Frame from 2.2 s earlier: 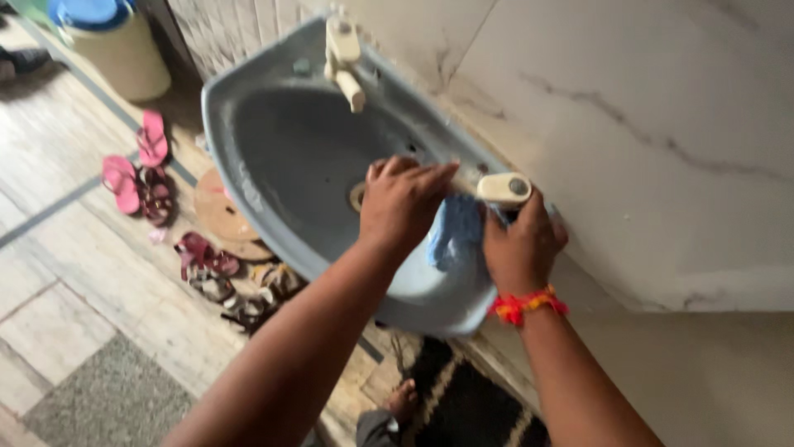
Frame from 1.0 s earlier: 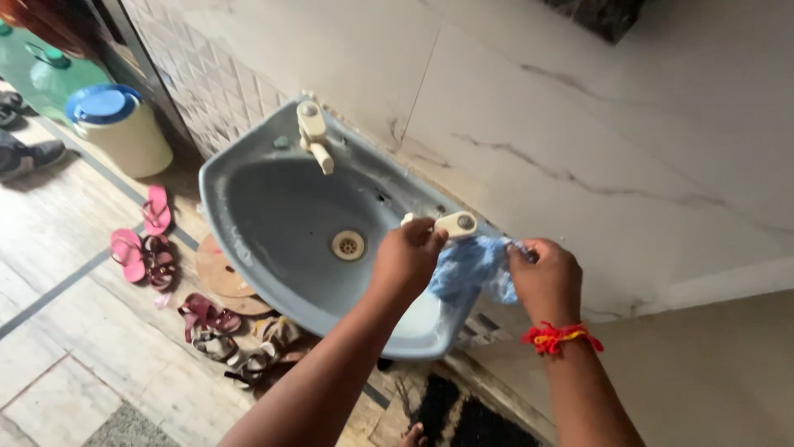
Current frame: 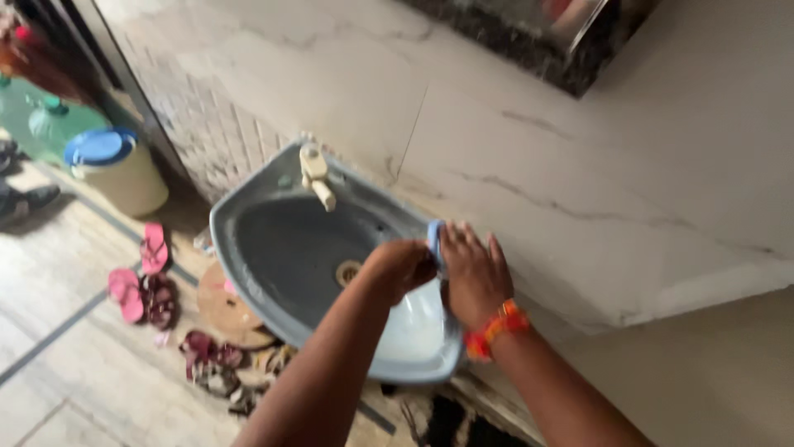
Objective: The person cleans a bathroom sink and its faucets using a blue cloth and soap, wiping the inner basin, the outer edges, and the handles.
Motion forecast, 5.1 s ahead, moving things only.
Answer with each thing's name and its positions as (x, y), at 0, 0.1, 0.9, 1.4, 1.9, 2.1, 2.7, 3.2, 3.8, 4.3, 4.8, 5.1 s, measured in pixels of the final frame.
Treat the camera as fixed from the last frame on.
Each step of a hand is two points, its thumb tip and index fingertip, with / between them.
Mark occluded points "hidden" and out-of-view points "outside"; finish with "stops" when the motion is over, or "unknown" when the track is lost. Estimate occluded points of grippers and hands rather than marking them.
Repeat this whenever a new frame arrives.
blue cloth: (435, 240) (449, 255) (452, 240) (428, 235) (462, 247) (430, 241) (437, 245) (458, 253) (387, 242) (322, 256) (296, 257) (293, 216)
left hand: (434, 251)/(441, 256) (428, 245)/(439, 246) (425, 235)/(436, 237) (381, 223)/(445, 227) (373, 226)/(437, 219) (379, 230)/(445, 225) (385, 225)/(446, 225) (397, 216)/(434, 227) (367, 236)/(384, 222) (281, 183)/(280, 187) (288, 198)/(289, 197) (294, 224)/(297, 226)
right hand: (466, 279)/(451, 240) (466, 291)/(447, 251) (447, 272)/(448, 241) (452, 285)/(435, 241) (480, 297)/(459, 254) (458, 285)/(439, 247) (454, 288)/(441, 246) (482, 279)/(462, 259) (411, 283)/(403, 250) (320, 231)/(320, 216) (310, 244)/(311, 232) (306, 228)/(306, 203)

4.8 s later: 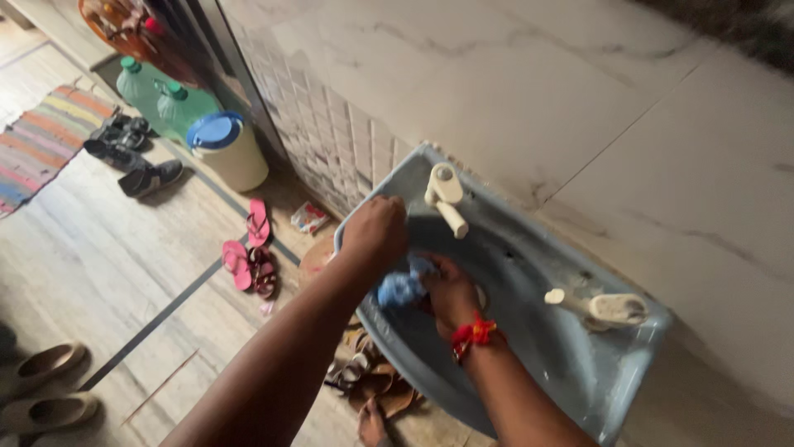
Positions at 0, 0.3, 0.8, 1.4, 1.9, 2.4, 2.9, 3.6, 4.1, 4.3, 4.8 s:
blue cloth: (403, 286) (411, 252) (427, 280) (451, 288) (592, 321) (634, 323) (623, 332) (630, 326) (636, 339) (618, 328) (643, 342)
small green soap piece: hidden hidden (405, 256) hidden hidden (410, 194) stops
left hand: (397, 220)/(397, 218) (406, 253)/(406, 253) (399, 253)/(406, 250) (425, 250)/(426, 250) (403, 195)/(394, 191) (579, 313)/(563, 297) (590, 314)/(598, 302) (587, 291)/(588, 280) (585, 296)/(580, 286) (582, 285)/(585, 277) (587, 289)/(587, 277)
right hand: (420, 273)/(418, 255) (426, 267)/(426, 235) (438, 284)/(432, 260) (453, 263)/(450, 268) (619, 305)/(614, 279) (649, 347)/(637, 313) (644, 373)/(631, 327) (652, 359)/(626, 298) (670, 376)/(631, 318) (661, 375)/(618, 316) (677, 383)/(633, 310)

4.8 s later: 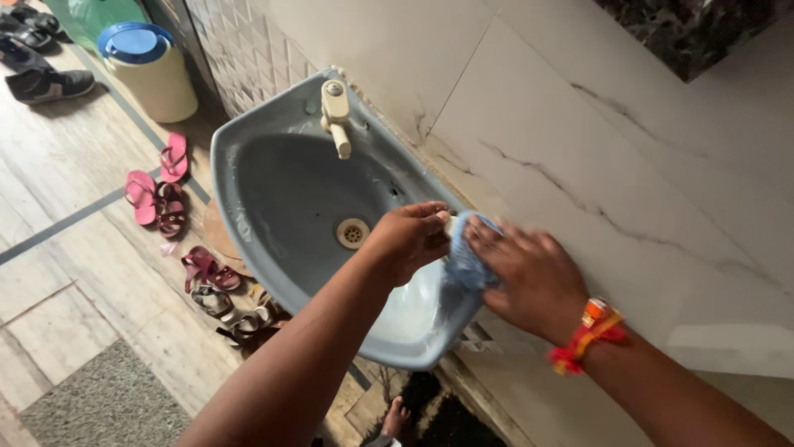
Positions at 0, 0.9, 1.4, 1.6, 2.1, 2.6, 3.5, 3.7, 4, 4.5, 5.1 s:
blue cloth: (469, 252) (465, 266) (464, 271) (464, 269) (458, 266) (469, 279) (449, 282) (421, 273) (417, 259) (409, 250) (406, 251)
left hand: (444, 214)/(450, 210) (444, 242)/(457, 226) (441, 243)/(454, 219) (442, 245)/(453, 218) (442, 244)/(451, 221) (444, 247)/(454, 222) (422, 245)/(424, 221) (414, 236)/(415, 219) (415, 231)/(417, 218) (412, 225)/(413, 218) (408, 225)/(410, 216)
right hand: (489, 288)/(465, 224) (469, 235)/(476, 223) (471, 234)/(473, 225) (464, 232)/(468, 222) (469, 224)/(468, 222) (480, 242)/(480, 234) (449, 226)/(450, 218) (428, 265)/(430, 257) (432, 246)/(441, 232) (406, 267)/(436, 217) (403, 263)/(437, 206)

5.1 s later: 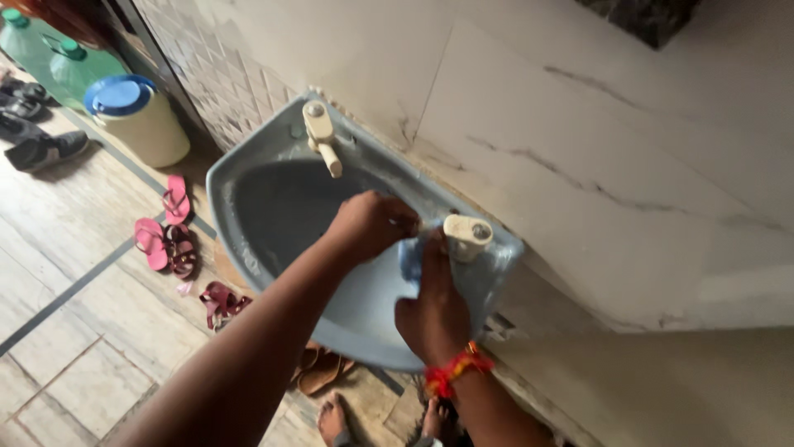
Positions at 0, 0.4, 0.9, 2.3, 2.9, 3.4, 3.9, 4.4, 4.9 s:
blue cloth: (413, 257) (400, 258) (427, 232) (426, 254) (445, 251) (476, 266) (483, 266) (491, 266) (458, 261)
left hand: (412, 231)/(412, 221) (412, 229)/(413, 217) (410, 260)/(420, 225) (381, 266)/(392, 252) (426, 235)/(432, 224) (420, 230)/(429, 217) (429, 230)/(433, 214) stops
right hand: (412, 270)/(437, 207) (415, 277)/(421, 212) (430, 281)/(436, 230) (429, 278)/(425, 250) (467, 295)/(455, 271) (479, 306)/(458, 271) (465, 289)/(456, 264) (482, 300)/(460, 270) (463, 295)/(454, 268)

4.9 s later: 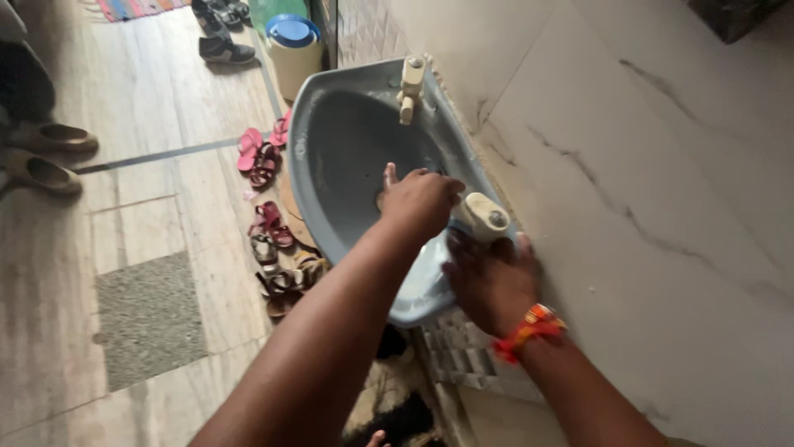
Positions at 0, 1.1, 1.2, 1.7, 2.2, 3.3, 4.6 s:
blue cloth: (462, 233) (483, 258) (505, 262) (469, 283) (467, 253) (458, 252) (509, 254)
left hand: (449, 200)/(460, 188) (449, 193)/(459, 186) (449, 200)/(458, 194) (456, 280)/(461, 267) (432, 224)/(423, 199) (435, 207)/(445, 181) (480, 212)/(495, 218)
right hand: (449, 264)/(455, 240) (469, 275)/(470, 260) (498, 281)/(503, 256) (468, 284)/(473, 264) (475, 267)/(470, 237) (475, 252)/(464, 237) (481, 272)/(476, 258)

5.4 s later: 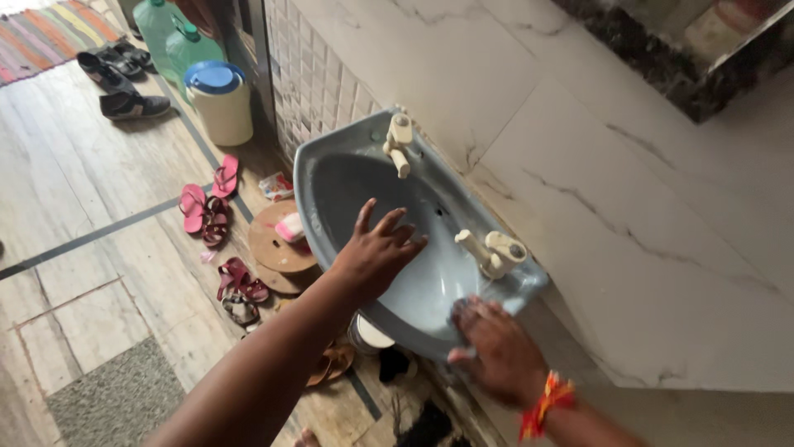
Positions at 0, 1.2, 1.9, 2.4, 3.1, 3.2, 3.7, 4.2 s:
blue cloth: (462, 312) (454, 325) (436, 321) (417, 309) (336, 237) (313, 174) (309, 164) (314, 165)
left hand: (397, 254)/(422, 237) (402, 274)/(419, 246) (318, 224)/(302, 185) (316, 196)/(303, 206) (322, 193)/(312, 214) (322, 208)/(313, 222) (301, 173)/(301, 164) (300, 177)/(299, 162)
right hand: (449, 352)/(457, 311) (468, 332)/(460, 327) (437, 332)/(435, 323) (428, 319)/(409, 311) (356, 252)/(345, 241) (321, 189)/(317, 183) (311, 167)/(314, 161) (318, 170)/(322, 162)

